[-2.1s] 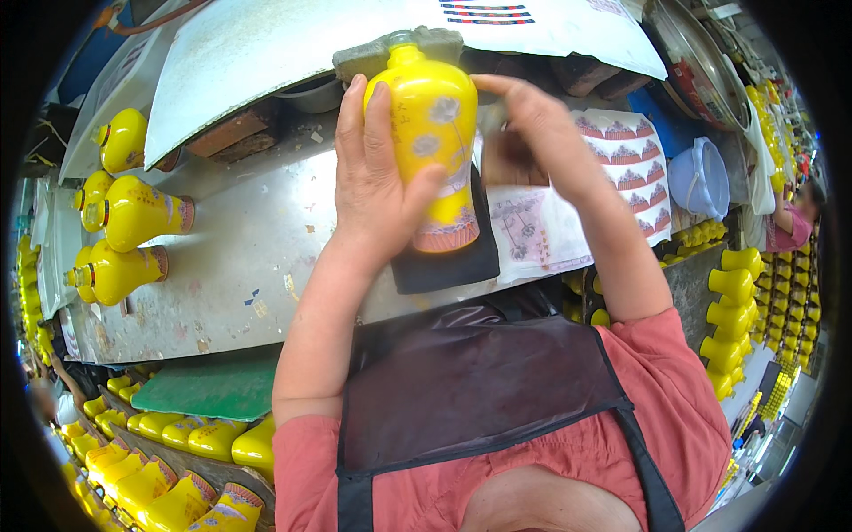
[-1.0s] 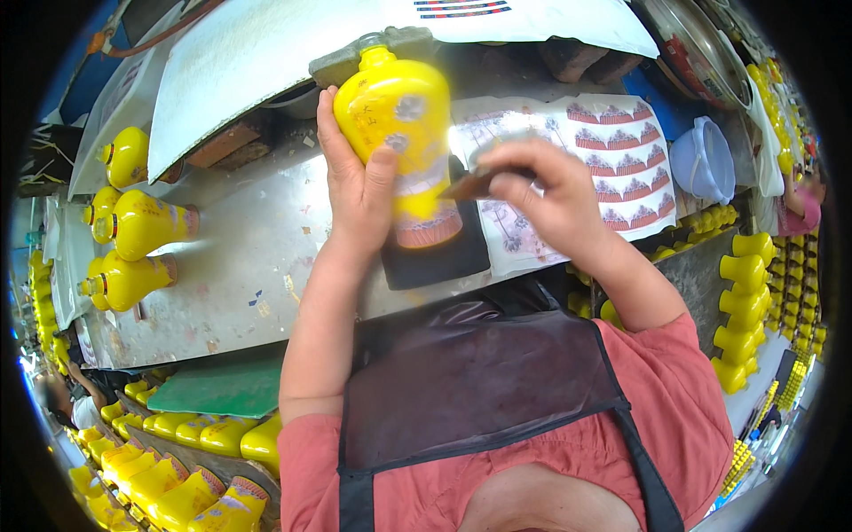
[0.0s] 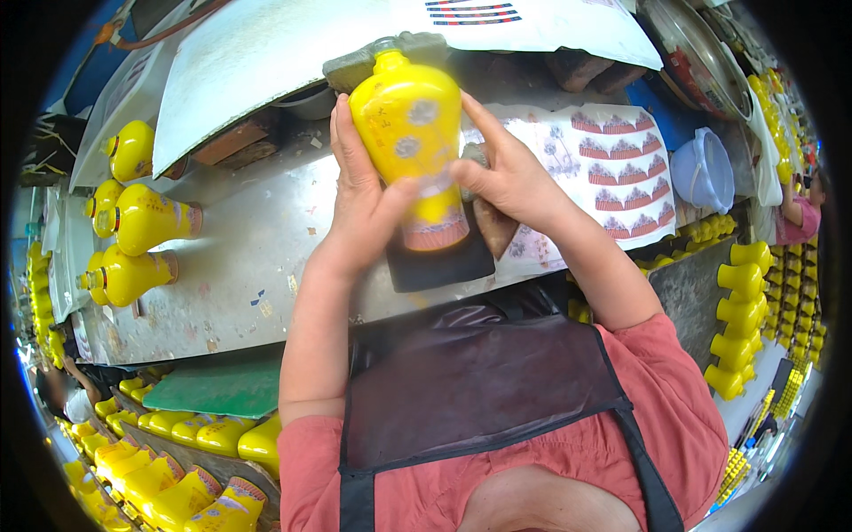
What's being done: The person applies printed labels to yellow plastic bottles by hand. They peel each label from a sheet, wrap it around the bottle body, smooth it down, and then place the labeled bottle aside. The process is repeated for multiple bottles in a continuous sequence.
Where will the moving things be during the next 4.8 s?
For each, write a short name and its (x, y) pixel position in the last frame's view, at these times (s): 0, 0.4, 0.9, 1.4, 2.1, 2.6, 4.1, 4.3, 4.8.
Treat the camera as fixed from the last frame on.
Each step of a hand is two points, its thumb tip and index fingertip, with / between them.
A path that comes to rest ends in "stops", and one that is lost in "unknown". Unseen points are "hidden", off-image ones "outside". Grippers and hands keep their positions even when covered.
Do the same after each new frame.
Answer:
brown flat scraper: (494, 223) (489, 230) (491, 196) (484, 193) (496, 182) (435, 46) (440, 204) (421, 235) (424, 226)
left hand: (425, 183)/(337, 101) (431, 182)/(341, 100) (416, 124)/(369, 86) (388, 95)/(387, 76) (388, 102)/(383, 81) (356, 101)/(369, 85) (281, 119)/(355, 84) (281, 118)/(350, 87) (292, 109)/(366, 78)
right hand: (439, 176)/(459, 97) (439, 185)/(461, 99) (448, 154)/(448, 67) (442, 152)/(437, 64) (436, 130)/(409, 72) (454, 59)/(444, 42) (455, 205)/(441, 188) (451, 228)/(435, 219) (464, 233)/(432, 226)

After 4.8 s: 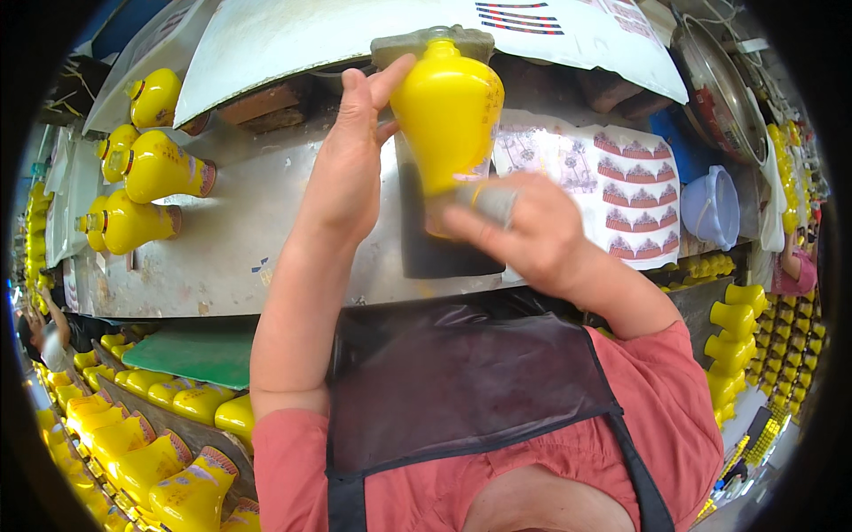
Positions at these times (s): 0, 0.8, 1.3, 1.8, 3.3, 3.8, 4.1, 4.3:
yellow bottle with floral decals: (449, 133) (449, 133) (449, 134) (449, 136) (413, 130) (424, 133) (441, 126) (444, 131)
brown flat scraper: (446, 213) (501, 131) (492, 120) (444, 48) (441, 140) (447, 192) (451, 225) (467, 179)
left hand: (340, 74)/(411, 61) (370, 69)/(425, 62) (406, 85)/(395, 67) (453, 96)/(413, 64) (363, 85)/(402, 76) (355, 78)/(420, 72) (350, 78)/(391, 68) (409, 97)/(395, 67)
right hand: (483, 226)/(456, 213) (521, 143)/(507, 111) (495, 127)/(503, 90) (453, 31)/(444, 7) (464, 156)/(452, 123) (475, 211)/(467, 201) (477, 222)/(474, 218) (484, 210)/(486, 200)

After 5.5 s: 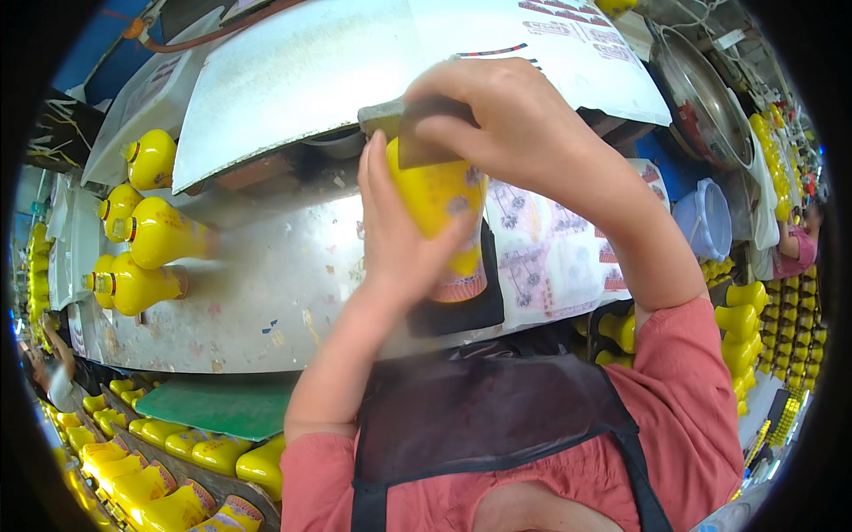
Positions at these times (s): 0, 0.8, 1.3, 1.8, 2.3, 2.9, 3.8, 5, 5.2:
yellow bottle with floral decals: (439, 197) (443, 201) (438, 196) (435, 199) (427, 192) (434, 197) (436, 199) (451, 228) (455, 231)
brown flat scraper: (429, 138) (486, 169) (437, 285) (484, 206) (451, 269) (535, 147) (549, 143) (532, 242) (535, 250)
narrow red and dark decal strip: (505, 78) (505, 78) (505, 78) (505, 78) (505, 78) (505, 78) (482, 80) (456, 161) (462, 171)
left hand: (460, 211)/(382, 138) (410, 129)/(406, 129) (377, 127)/(403, 128) (343, 150)/(385, 133) (328, 161)/(376, 153) (445, 204)/(376, 147) (464, 79)/(460, 81) (422, 165)/(408, 171) (429, 173)/(414, 179)
right hand: (429, 118)/(419, 92) (497, 185)/(500, 165) (458, 271)/(448, 268) (480, 233)/(492, 216) (463, 273)/(461, 270) (533, 100)/(526, 96) (501, 85)/(499, 87) (492, 161)/(497, 162) (494, 166)/(500, 167)

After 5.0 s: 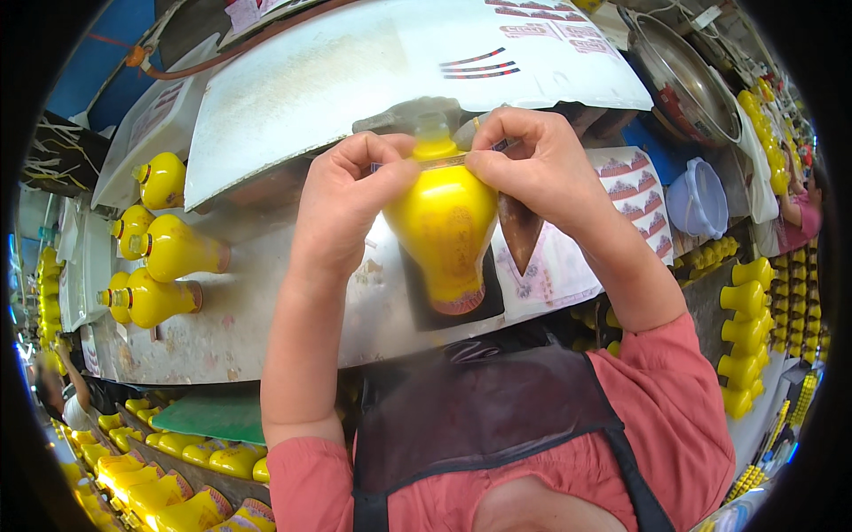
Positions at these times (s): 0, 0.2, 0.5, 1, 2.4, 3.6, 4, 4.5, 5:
yellow bottle with floral decals: (445, 223) (448, 226) (450, 234) (456, 244) (466, 257) (452, 276) (453, 283) (451, 266) (442, 254)
brown flat scraper: (519, 229) (523, 236) (530, 256) (550, 272) (555, 283) (537, 317) (529, 324) (541, 305) (530, 275)
narrow red and dark decal strip: (442, 161) (448, 170) (453, 191) (458, 209) (462, 230) (472, 261) (474, 277) (465, 269) (446, 234)
left hand: (412, 167)/(400, 173) (417, 173)/(405, 180) (423, 191)/(409, 194) (427, 204)/(411, 210) (425, 232)/(427, 205) (467, 237)/(454, 193) (464, 249)/(446, 216) (438, 243)/(435, 220) (409, 229)/(416, 174)
right hand: (474, 158)/(481, 159) (477, 162)/(483, 163) (489, 182)/(488, 180) (484, 194)/(464, 156) (487, 228)/(474, 195) (490, 231)/(497, 222) (496, 244)/(494, 226) (505, 228)/(498, 214) (476, 215)/(477, 203)

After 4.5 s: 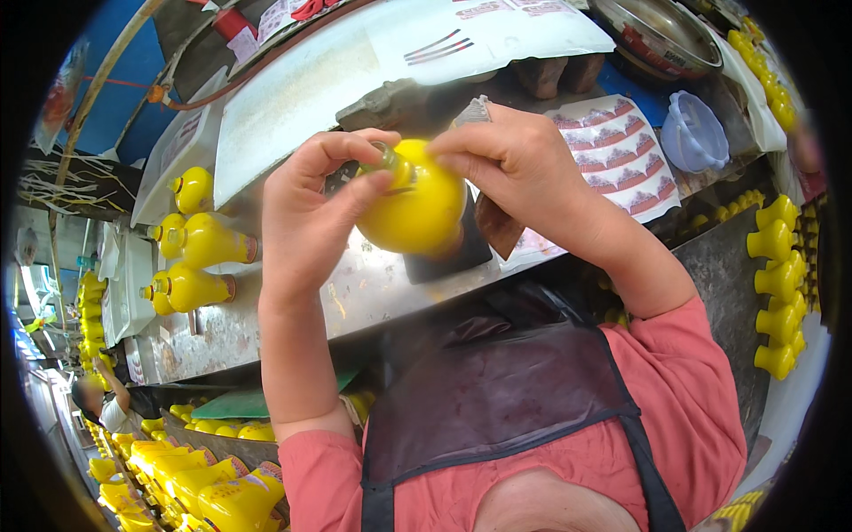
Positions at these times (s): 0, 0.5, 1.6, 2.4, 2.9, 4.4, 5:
yellow bottle with floral decals: (413, 203) (405, 194) (406, 192) (407, 192) (415, 185) (412, 184) (407, 200)
brown flat scraper: (499, 226) (475, 195) (482, 194) (485, 198) (482, 199) (484, 209) (483, 227)
narrow red and dark decal strip: (403, 189) (389, 168) (391, 169) (398, 164) hidden (403, 148) (399, 174)
left hand: (383, 175)/(378, 158) (370, 175)/(368, 133) (377, 177)/(370, 132) (383, 169)/(373, 130) (399, 149)/(376, 121) (385, 137)/(377, 128) (391, 156)/(378, 146)
right hand: (445, 160)/(439, 150) (416, 152)/(414, 141) (414, 142)/(404, 127) (414, 145)/(415, 134) (417, 138)/(417, 129) (432, 129)/(411, 120) (437, 209)/(421, 194)

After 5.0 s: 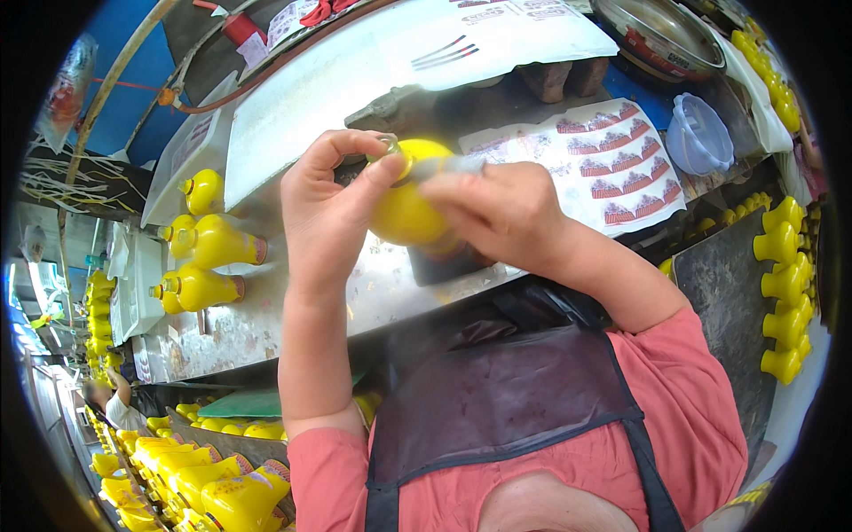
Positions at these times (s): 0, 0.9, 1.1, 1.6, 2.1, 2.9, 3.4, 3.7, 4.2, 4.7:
brown flat scraper: (487, 230) (485, 258) (500, 227) (492, 207) (499, 206) (483, 250) (490, 252) (488, 251) (487, 216) (489, 219)
left hand: (397, 160)/(385, 150) (392, 164)/(384, 142) (384, 163)/(383, 127) (398, 166)/(382, 118) (402, 168)/(384, 123) (403, 146)/(389, 134) (402, 167)/(384, 152) (396, 165)/(383, 150) (397, 174)/(383, 126) (394, 175)/(381, 129)
right hand: (443, 212)/(426, 197) (435, 195)/(423, 184) (441, 151)/(430, 138) (415, 158)/(412, 140) (420, 151)/(409, 139) (443, 194)/(416, 185) (446, 198)/(431, 181) (445, 183)/(431, 164) (414, 159)/(403, 146) (417, 161)/(406, 147)

